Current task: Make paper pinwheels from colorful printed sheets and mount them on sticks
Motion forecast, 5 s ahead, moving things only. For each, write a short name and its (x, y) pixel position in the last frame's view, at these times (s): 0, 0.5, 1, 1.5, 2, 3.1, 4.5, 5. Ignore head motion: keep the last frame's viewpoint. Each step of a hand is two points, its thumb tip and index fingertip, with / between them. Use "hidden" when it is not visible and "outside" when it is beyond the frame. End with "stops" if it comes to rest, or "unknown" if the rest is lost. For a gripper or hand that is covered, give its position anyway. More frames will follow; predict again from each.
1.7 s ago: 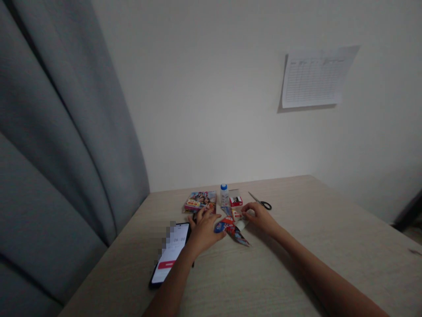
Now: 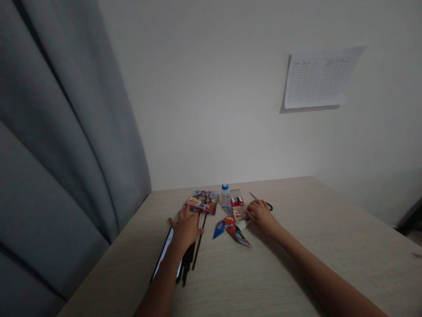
colorful paper pinwheel: (232, 224) (232, 224) (234, 222) (236, 222) (240, 222) stops
thin dark stick: (199, 242) (208, 252) (212, 255) (214, 253) (216, 248) (217, 232) (221, 224) (221, 223)
left hand: (200, 232)/(198, 221) (211, 240)/(206, 220) (217, 240)/(212, 223) (218, 239)/(215, 225) (220, 244)/(216, 231) (213, 234)/(216, 235) (220, 224)/(223, 223) (221, 223)/(223, 223)
right hand: (245, 211)/(246, 214) (247, 211)/(247, 213) (247, 212)/(245, 212) (241, 221)/(238, 209) (247, 220)/(240, 208) (246, 218)/(241, 215) (247, 220)/(241, 218) (246, 216)/(242, 213)

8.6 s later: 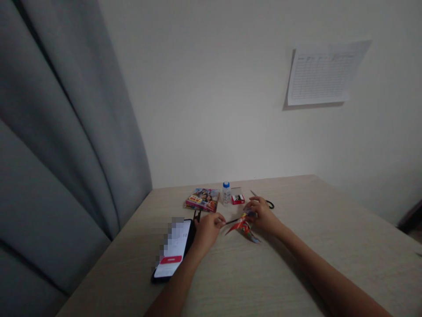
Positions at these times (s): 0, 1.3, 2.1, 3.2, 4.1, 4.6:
right hand: (246, 219)/(243, 215) (248, 225)/(248, 221) (251, 226)/(249, 222) (250, 223)/(246, 209) stops

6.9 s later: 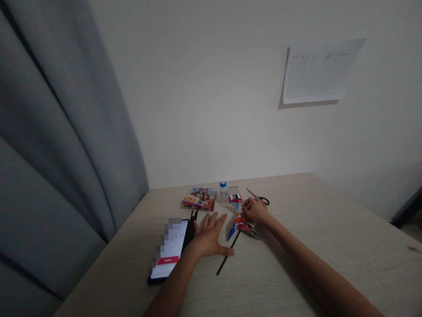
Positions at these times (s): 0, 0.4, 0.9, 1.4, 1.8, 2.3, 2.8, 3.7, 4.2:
colorful paper pinwheel: (240, 221) (240, 221) (241, 221) (239, 220) (239, 216) (238, 211) (238, 211) (239, 220) (241, 221)
thin dark stick: (229, 250) (229, 250) (230, 250) (231, 249) (232, 243) (232, 237) (229, 231) (227, 238) (227, 247)
black-handled scissors: (258, 199) (258, 199) (258, 199) (258, 199) (258, 199) (257, 199) (257, 199) (253, 198) (248, 199)
left hand: (234, 259)/(225, 216) (235, 259)/(225, 216) (234, 259)/(226, 217) (235, 257)/(227, 217) (236, 246)/(225, 212) (234, 237)/(227, 225) (227, 235)/(227, 235) (223, 243)/(225, 242) (224, 253)/(233, 236)
right hand: (246, 217)/(245, 208) (246, 216)/(245, 208) (245, 216)/(245, 208) (244, 218)/(242, 210) (243, 214)/(242, 211) (250, 206)/(247, 202) (253, 203)/(250, 200) (262, 207)/(251, 201) (260, 203)/(254, 200)

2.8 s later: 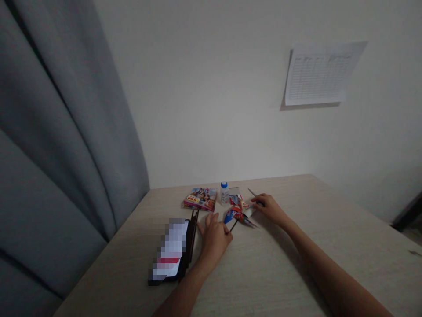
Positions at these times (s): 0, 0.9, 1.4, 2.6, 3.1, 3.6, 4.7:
colorful paper pinwheel: (239, 212) (240, 221) (242, 222) (249, 217) (251, 216) (255, 218) (256, 219)
thin dark stick: (230, 232) (228, 239) (228, 247) (255, 249) (256, 246) (271, 250) (270, 251)
black-handled scissors: (258, 200) (254, 199) (247, 201) stops
left hand: (228, 236)/(228, 236) (224, 243)/(226, 243) (225, 254)/(234, 237) (243, 246)/(248, 232) (241, 242)/(242, 221) unknown
right hand: (254, 204)/(251, 201) (263, 208)/(252, 202) (261, 204)/(255, 202) (258, 227)/(254, 207) (254, 232)/(250, 202) (264, 237)/(255, 204) (265, 236)/(250, 206)

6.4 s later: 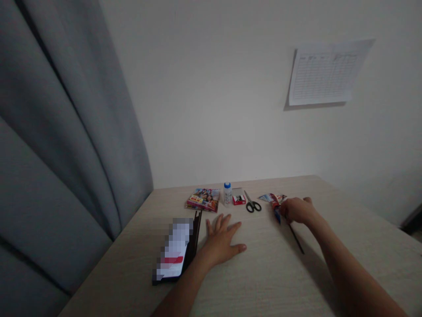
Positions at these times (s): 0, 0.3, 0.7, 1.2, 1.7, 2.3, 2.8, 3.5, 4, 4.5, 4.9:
colorful paper pinwheel: (277, 204) (280, 201) (288, 199) hidden hidden (300, 201) stops
thin dark stick: (292, 230) (295, 226) (307, 223) hidden hidden (323, 224) stops
colorful printed paper sheet: (204, 197) (204, 197) (204, 197) (204, 197) (204, 197) (204, 197) (204, 197) (204, 198) (205, 200) (209, 209) (211, 216)
right hand: (294, 221)/(285, 219) (297, 216)/(290, 216) (301, 208)/(299, 212) unknown

